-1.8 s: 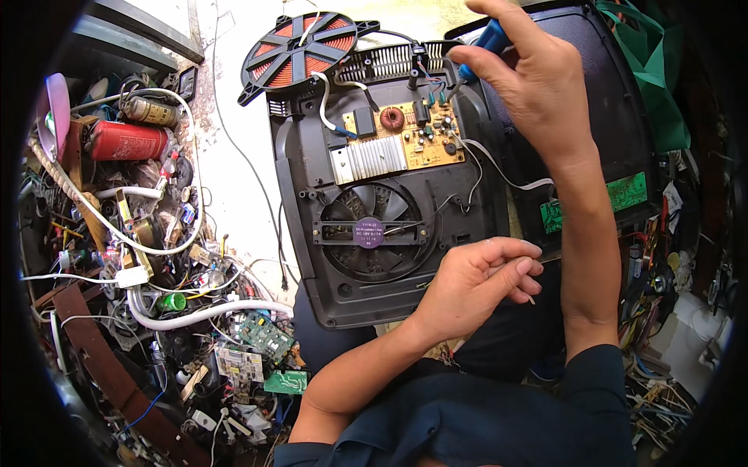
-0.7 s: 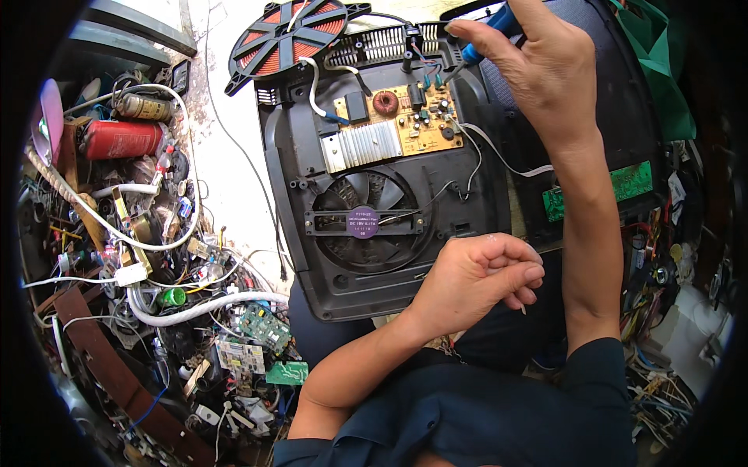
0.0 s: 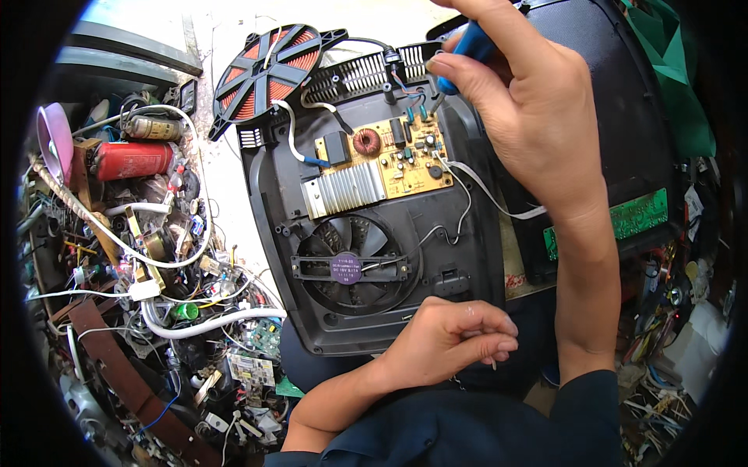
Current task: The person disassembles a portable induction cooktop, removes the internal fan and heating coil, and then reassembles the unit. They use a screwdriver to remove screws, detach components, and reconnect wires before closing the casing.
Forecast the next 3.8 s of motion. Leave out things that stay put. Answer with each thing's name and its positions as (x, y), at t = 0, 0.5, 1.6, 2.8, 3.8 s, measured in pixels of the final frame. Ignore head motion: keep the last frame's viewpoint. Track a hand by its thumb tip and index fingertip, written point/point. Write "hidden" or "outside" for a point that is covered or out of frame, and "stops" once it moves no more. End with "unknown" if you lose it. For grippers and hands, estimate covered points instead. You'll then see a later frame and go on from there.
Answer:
blue-handled screwdriver: (456, 72) (448, 65) (480, 224) (314, 140) (417, 348)
left hand: (507, 342)/(511, 332) (501, 345)/(501, 335) (501, 356)/(499, 348) (458, 288)/(471, 276) (351, 250)/(383, 249)
right hand: (446, 59)/(462, 38) (438, 71)/(447, 4) (475, 256)/(496, 232) (338, 157)/(313, 107) (471, 415)/(565, 433)

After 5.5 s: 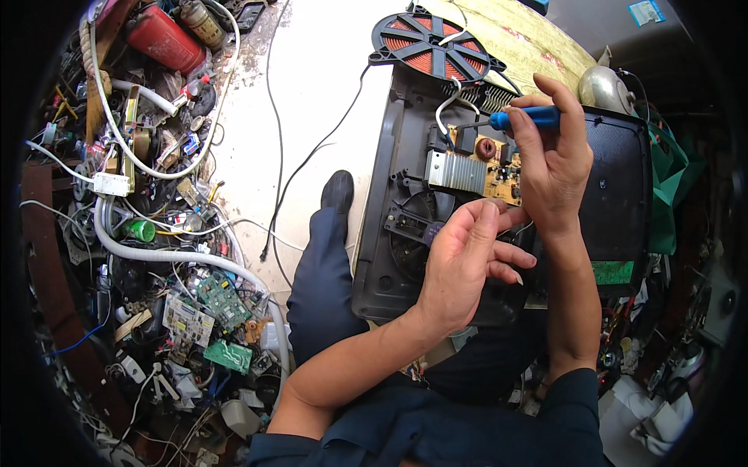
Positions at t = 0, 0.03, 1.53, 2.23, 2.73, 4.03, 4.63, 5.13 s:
blue-handled screwdriver: (507, 120) (507, 120) (502, 102) (507, 112) (496, 113) (496, 108) (487, 101) (490, 93)
left hand: (483, 202)/(507, 208) (483, 201)/(507, 207) (470, 199)/(499, 206) (469, 205)/(494, 206) (464, 204)/(491, 206) (471, 204)/(504, 225) (325, 18)/(325, 35) (373, 27)/(380, 38)
right hand: (515, 115)/(537, 80) (515, 115)/(537, 79) (489, 97)/(498, 43) (488, 110)/(511, 66) (486, 114)/(509, 51) (482, 105)/(500, 57) (468, 91)/(492, 48) (478, 88)/(498, 41)

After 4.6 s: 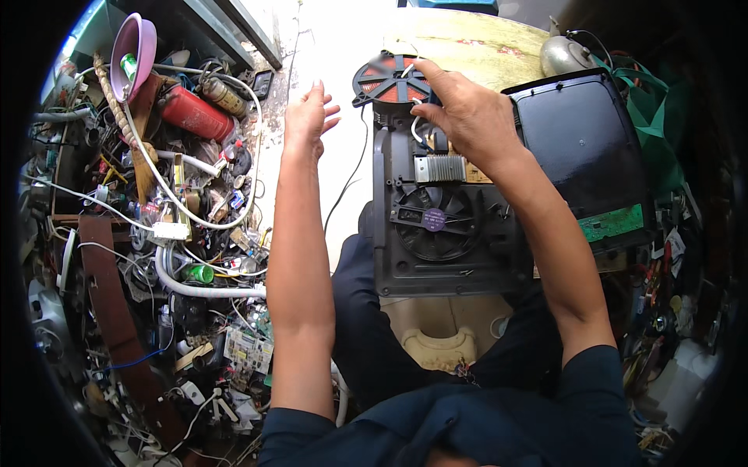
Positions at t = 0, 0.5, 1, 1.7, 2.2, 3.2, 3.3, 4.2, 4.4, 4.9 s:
blue-handled screwdriver: (434, 106) (430, 100) (433, 109) (638, 306) (605, 267) hidden hidden hidden hidden hidden
round copper induction coil in black frame: (395, 81) (396, 80) (384, 78) (405, 87) (424, 93) (436, 99) (441, 100) (446, 113) (452, 114) (447, 119)
left hand: (318, 81)/(323, 92) (357, 76)/(367, 83) (341, 83)/(357, 85) (343, 108)/(355, 97) (362, 101)/(378, 98) (399, 105)/(407, 97) (405, 107)/(412, 97) (418, 122)/(426, 109) (422, 121)/(433, 110) (423, 120)/(439, 111)
right hand: (419, 104)/(422, 68) (421, 100)/(420, 62) (429, 111)/(426, 76) (640, 322)/(645, 317) (603, 275)/(607, 277) (513, 146)/(504, 147) (496, 128)/(488, 131) (488, 157)/(487, 153) stops

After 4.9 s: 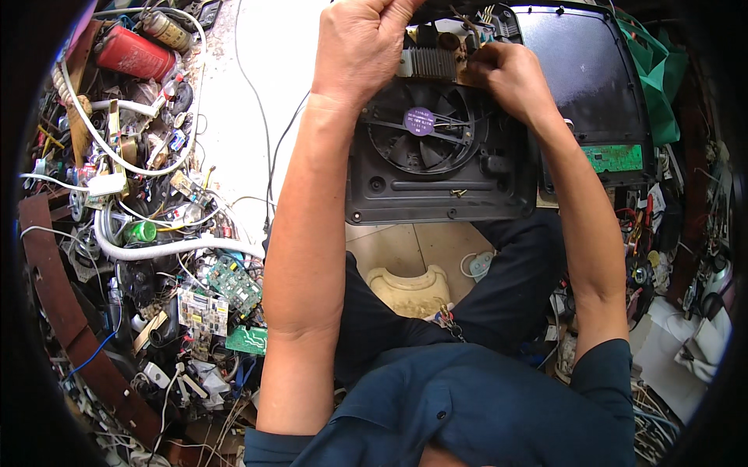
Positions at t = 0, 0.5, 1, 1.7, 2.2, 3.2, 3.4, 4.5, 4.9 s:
round copper induction coil in black frame: (438, 6) (434, 11) hidden hidden (448, 6) (441, 59) (447, 59) (442, 59) (451, 58)
left hand: outside outside outside outside (416, 9)/outside (394, 105)/(404, 40) (364, 98)/(362, 40) (369, 82)/(368, 67) (371, 78)/(368, 63)
right hand: (475, 64)/(477, 58) (480, 67)/(476, 56) (481, 67)/(479, 56) (479, 71)/(475, 60) (503, 55)/(496, 47) (483, 76)/(485, 57) (492, 80)/(495, 59) (500, 55)/(496, 45) (505, 56)/(499, 42)

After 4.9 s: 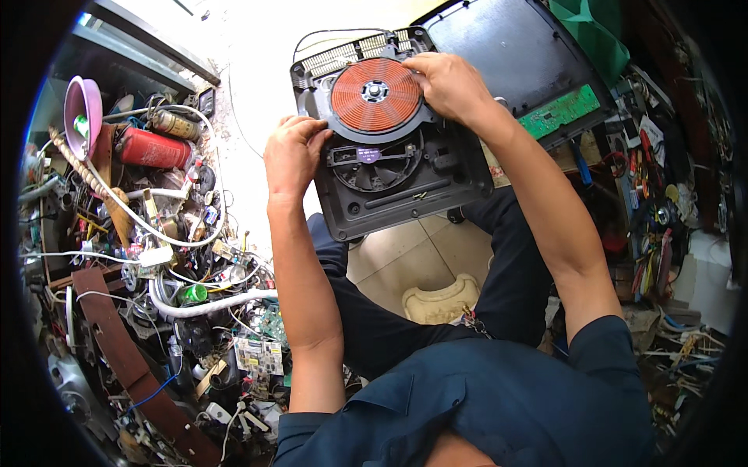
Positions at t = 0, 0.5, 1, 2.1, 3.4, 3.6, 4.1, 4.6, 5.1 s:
blue-handled screwdriver: (582, 165) (582, 165) (576, 158) (566, 190) (586, 205) (590, 208) (587, 207) (590, 209) (581, 211)
left hand: (328, 133)/(322, 123) (358, 124)/(355, 114) (399, 198)/(398, 197) (385, 179)/(381, 180) (340, 209)/(340, 205) (338, 210)/(336, 207) (341, 206)/(330, 209) (334, 206)/(325, 207) (335, 204)/(332, 201)
right hand: (418, 73)/(411, 63) (463, 201)/(463, 190) (582, 170)/(594, 162) (562, 202)/(567, 196) (584, 227)/(584, 217) (587, 229)/(586, 218) (584, 230)/(584, 219) stops

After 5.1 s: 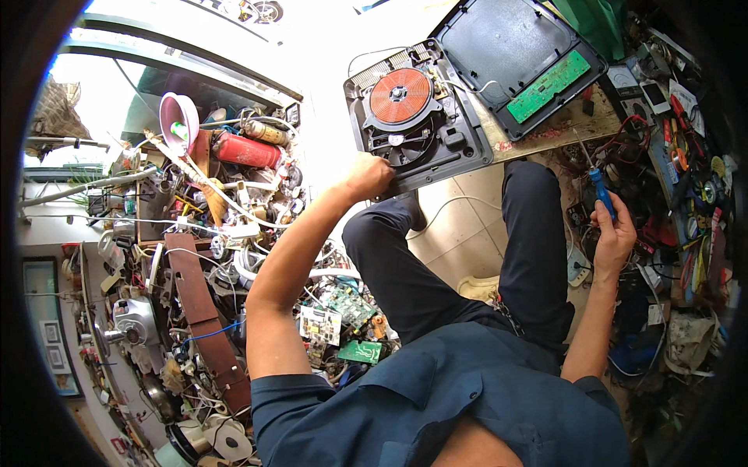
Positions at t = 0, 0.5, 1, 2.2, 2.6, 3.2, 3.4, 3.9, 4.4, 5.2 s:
blue-handled screwdriver: (596, 177) (548, 143) (483, 104) (457, 104) (458, 118) (454, 105) (444, 99) (435, 89) (415, 80) (420, 85)
round copper induction coil in black frame: (400, 97) (400, 97) (400, 97) (400, 97) (400, 97) (400, 97) (400, 97) (400, 97) (400, 97) (383, 97)
small metal screws: hidden (420, 131) (455, 134) (438, 127) (438, 126) (444, 118) (426, 107) (428, 105) (406, 102) hidden
left hand: (383, 182)/(381, 179) (414, 128)/(415, 128) (447, 136)/(449, 133) (431, 129)/(435, 126) (428, 128)/(436, 127) (439, 123)/(449, 116) (442, 118)/(455, 109) (446, 112)/(457, 101) (444, 108)/(459, 98) (430, 111)/(428, 91)
right hand: (601, 202)/(605, 190) (581, 153)/(589, 132) (504, 112)/(516, 79) (473, 115)/(477, 90) (473, 129)/(484, 102) (470, 116)/(475, 85) (460, 109)/(453, 80) (450, 88)/(434, 64) (421, 75)/(402, 51) (404, 68)/(415, 62)

